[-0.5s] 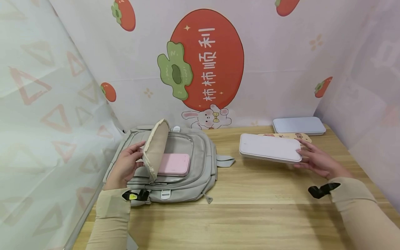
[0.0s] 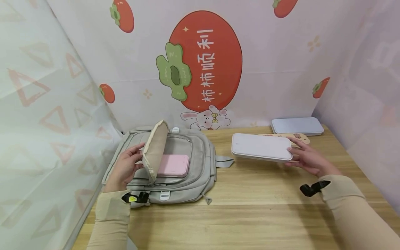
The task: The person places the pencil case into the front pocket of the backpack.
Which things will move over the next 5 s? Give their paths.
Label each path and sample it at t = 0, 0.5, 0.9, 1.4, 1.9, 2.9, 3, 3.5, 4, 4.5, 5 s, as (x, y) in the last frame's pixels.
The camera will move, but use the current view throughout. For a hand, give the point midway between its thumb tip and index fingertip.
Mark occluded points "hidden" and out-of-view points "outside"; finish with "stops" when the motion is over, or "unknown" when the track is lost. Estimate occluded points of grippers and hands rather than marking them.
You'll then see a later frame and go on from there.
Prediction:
white pencil case: (262, 147) (257, 146) (252, 145) (246, 142) (239, 141) (225, 141) (223, 141) (215, 142) (209, 141) (205, 142) (201, 144)
right hand: (287, 143) (282, 141) (278, 140) (272, 138) (265, 136) (249, 136) (247, 136) (239, 137) (233, 136) (227, 137) (223, 139)

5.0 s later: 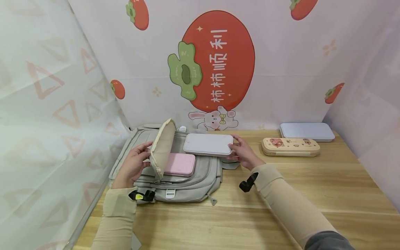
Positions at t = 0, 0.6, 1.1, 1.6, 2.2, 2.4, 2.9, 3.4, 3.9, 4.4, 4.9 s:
white pencil case: (209, 144) (203, 146) (201, 146) (197, 146) (193, 146) (191, 145) (189, 145) (187, 145) (185, 145) stops
right hand: (231, 140) (225, 141) (223, 141) (219, 142) (214, 142) (212, 142) (206, 141) (203, 143) (199, 144) (197, 144) (193, 144)

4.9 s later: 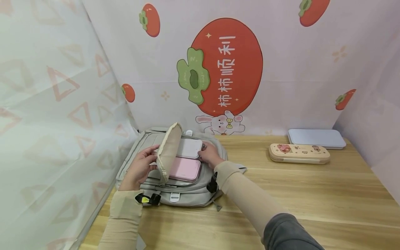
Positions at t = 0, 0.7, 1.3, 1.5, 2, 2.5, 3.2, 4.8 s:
right hand: (199, 147) (199, 150) (209, 148) (213, 147) (223, 147) (238, 143) (261, 140) (306, 144)

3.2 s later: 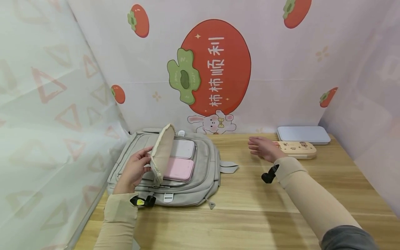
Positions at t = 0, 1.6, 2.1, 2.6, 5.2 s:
right hand: (252, 138) (293, 140) (312, 143) (320, 145) (315, 158)

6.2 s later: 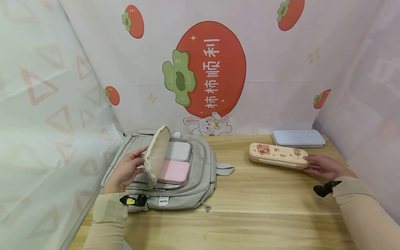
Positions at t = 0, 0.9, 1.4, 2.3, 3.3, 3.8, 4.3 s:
cream cartoon pencil case: (279, 156) (269, 151) (261, 149) (248, 149) (230, 151) (224, 152) (221, 151)
right hand: (306, 159) (296, 152) (289, 150) (275, 149) (256, 149) (249, 151) (247, 150)

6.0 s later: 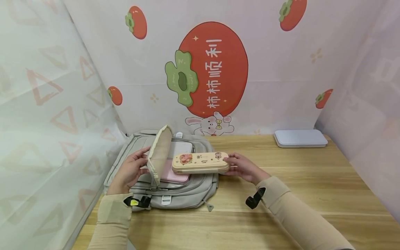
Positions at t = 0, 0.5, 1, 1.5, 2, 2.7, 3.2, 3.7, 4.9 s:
cream cartoon pencil case: (201, 162) (195, 165) (191, 166) (186, 167) (179, 168) (175, 170) stops
left hand: (148, 153) (148, 152) (152, 150) (156, 148) (159, 149) (164, 150) (160, 151) (157, 150) (156, 149)
right hand: (225, 159) (221, 164) (216, 165) (210, 165) (196, 168) (182, 169) (186, 167) (207, 161) (251, 153)

